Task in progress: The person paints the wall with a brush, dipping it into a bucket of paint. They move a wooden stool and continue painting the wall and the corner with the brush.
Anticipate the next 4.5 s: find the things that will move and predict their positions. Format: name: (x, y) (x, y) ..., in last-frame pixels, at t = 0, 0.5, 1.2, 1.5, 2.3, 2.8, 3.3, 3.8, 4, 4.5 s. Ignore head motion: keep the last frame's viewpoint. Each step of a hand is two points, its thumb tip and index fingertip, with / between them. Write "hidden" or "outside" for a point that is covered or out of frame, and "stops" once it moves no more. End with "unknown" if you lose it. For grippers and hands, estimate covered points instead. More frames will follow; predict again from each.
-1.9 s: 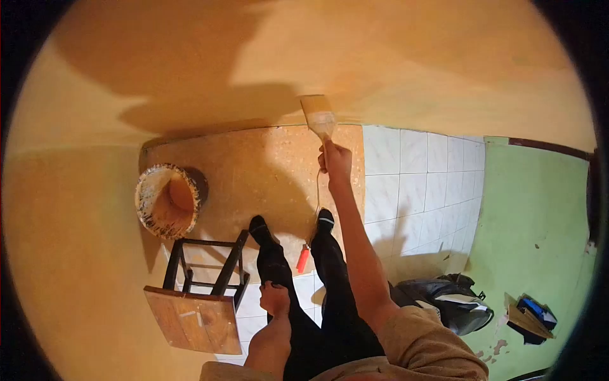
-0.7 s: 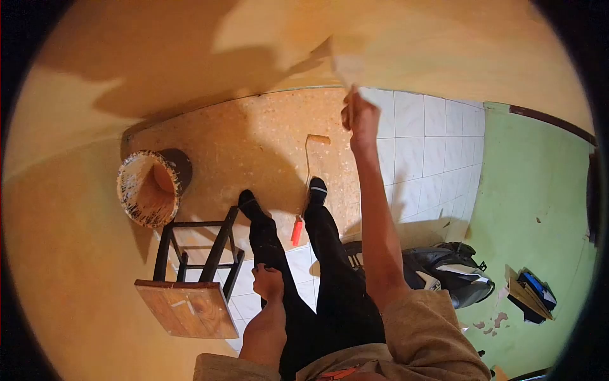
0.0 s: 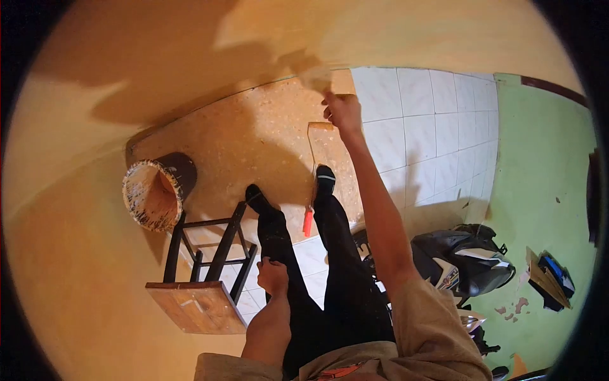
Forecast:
wide wooden-handled paintbrush: (317, 79) (285, 55) (273, 68) (289, 79) (291, 83) (296, 81) (294, 79) (275, 88) (275, 81) (279, 75)
left hand: (275, 263)/(269, 260) (278, 262)/(272, 258) (274, 257)/(271, 252) (276, 253)/(272, 247) (277, 244)/(273, 240) (276, 241)/(272, 237) (276, 240)/(272, 236) (274, 244)/(270, 238) (271, 247)/(268, 243) (266, 253)/(262, 248)
right hand: (326, 86)/(325, 108) (291, 79)/(294, 85) (271, 85)/(274, 93) (287, 87)/(290, 100) (293, 93)/(292, 102) (299, 90)/(298, 101) (292, 91)/(295, 103) (276, 95)/(276, 110) (278, 97)/(278, 109) (281, 87)/(282, 106)

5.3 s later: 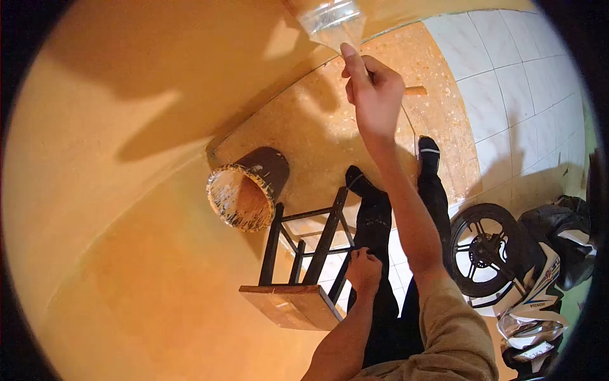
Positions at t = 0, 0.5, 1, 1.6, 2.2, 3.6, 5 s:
wide wooden-handled paintbrush: (335, 24) (328, 43) (342, 68) (336, 50) (321, 54) (336, 61) (293, 80)
left hand: (370, 256)/(366, 250) (370, 257)/(366, 250) (372, 255)/(368, 249) (374, 256)/(369, 249) (373, 254)/(369, 249) (373, 244)/(369, 238) (371, 257)/(367, 251)
right hand: (346, 49)/(352, 83) (337, 57)/(345, 80) (345, 74)/(352, 93) (340, 63)/(346, 78) (325, 67)/(331, 81) (340, 69)/(351, 86) (301, 96)/(316, 107)

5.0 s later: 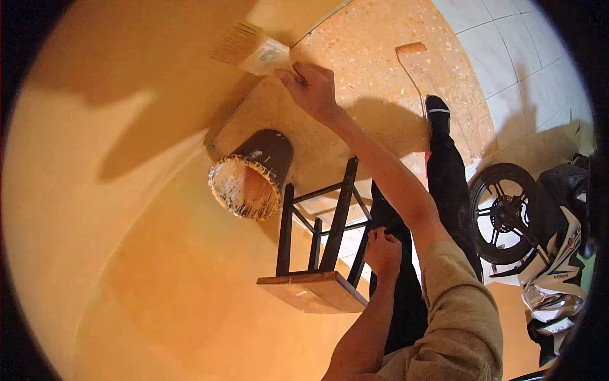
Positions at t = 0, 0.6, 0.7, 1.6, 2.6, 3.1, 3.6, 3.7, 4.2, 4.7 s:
wide wooden-handled paintbrush: (265, 56) (271, 38) (268, 31) (298, 51) (314, 28) hidden outside outside outside outside
left hand: (388, 236)/(383, 230) (384, 239)/(380, 232) (383, 240)/(379, 232) (420, 149)/(416, 145) (414, 148)/(408, 143) (417, 134)/(410, 129) (423, 135)/(416, 131) (418, 136)/(413, 134) stops
right hand: (277, 72)/(299, 80) (276, 61)/(298, 77) (276, 54)/(296, 70) (295, 60)/(304, 66) (325, 37)/(337, 37) outside outside/(407, 2) outside/(405, 11) outside/(388, 13) outside/(412, 5)

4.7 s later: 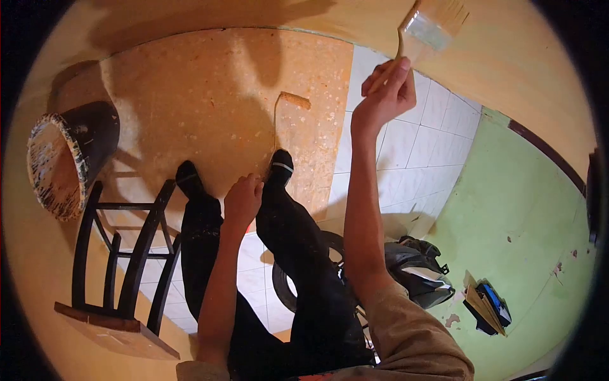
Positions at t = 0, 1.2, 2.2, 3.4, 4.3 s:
wide wooden-handled paintbrush: (423, 38) (147, 105) (95, 138) (62, 183) (357, 59)
left hand: (261, 184)/(256, 181) (251, 189)/(244, 189) (171, 182)/(169, 179) (256, 209)/(255, 204) (247, 287)/(237, 282)
right hand: (398, 54)/(375, 71) (158, 157)/(174, 143) (85, 138)/(82, 133) (86, 198)/(88, 180) (360, 78)/(354, 74)

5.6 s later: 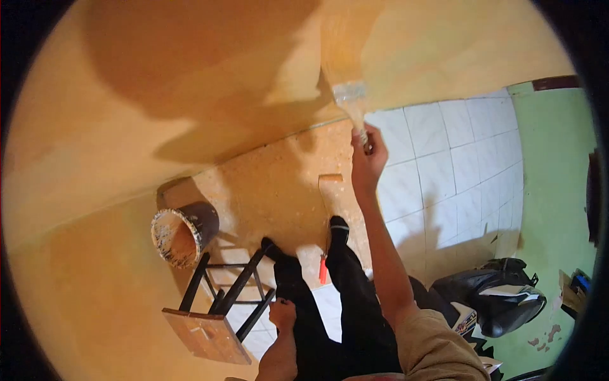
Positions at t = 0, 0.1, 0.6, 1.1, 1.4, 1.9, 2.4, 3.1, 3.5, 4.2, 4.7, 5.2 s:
wide wooden-handled paintbrush: (351, 99) (350, 104) (408, 62) (331, 115) (325, 81) (274, 93) (249, 137) (238, 103) (283, 143) (276, 134) (288, 145) (278, 138)
left hand: (287, 301)/(284, 300) (285, 302)/(283, 302) (281, 300)/(279, 300) (282, 299)/(280, 299) (283, 296)/(281, 297) (280, 298)/(278, 298) (278, 298)/(276, 299) (272, 298)/(270, 297) (274, 296)/(272, 296) stops
right hand: (356, 131)/(358, 126) (353, 133)/(355, 131) (412, 136)/(416, 122) (347, 143)/(351, 137) (333, 146)/(344, 123) (288, 168)/(304, 137) (265, 170)/(273, 156) (258, 182)/(278, 146) (297, 166)/(304, 157) (290, 158)/(296, 150) (294, 159)/(300, 154) (287, 157)/(293, 150)

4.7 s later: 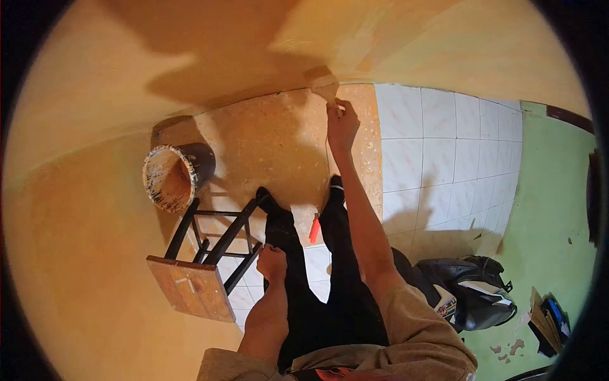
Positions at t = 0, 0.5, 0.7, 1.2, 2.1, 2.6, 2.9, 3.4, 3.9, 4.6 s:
wide wooden-handled paintbrush: (325, 88) (321, 77) (318, 75) (351, 80) (453, 40) (395, 59) (368, 69) (385, 69) (380, 72) (358, 73)
right hand: (330, 102)/(336, 99) (327, 97)/(332, 93) (322, 102)/(329, 96) (356, 100)/(360, 98) (437, 91)/(446, 85) (400, 88)/(405, 85) (369, 92)/(371, 91) (385, 95)/(387, 95) (383, 95)/(386, 95) (358, 96)/(362, 96)

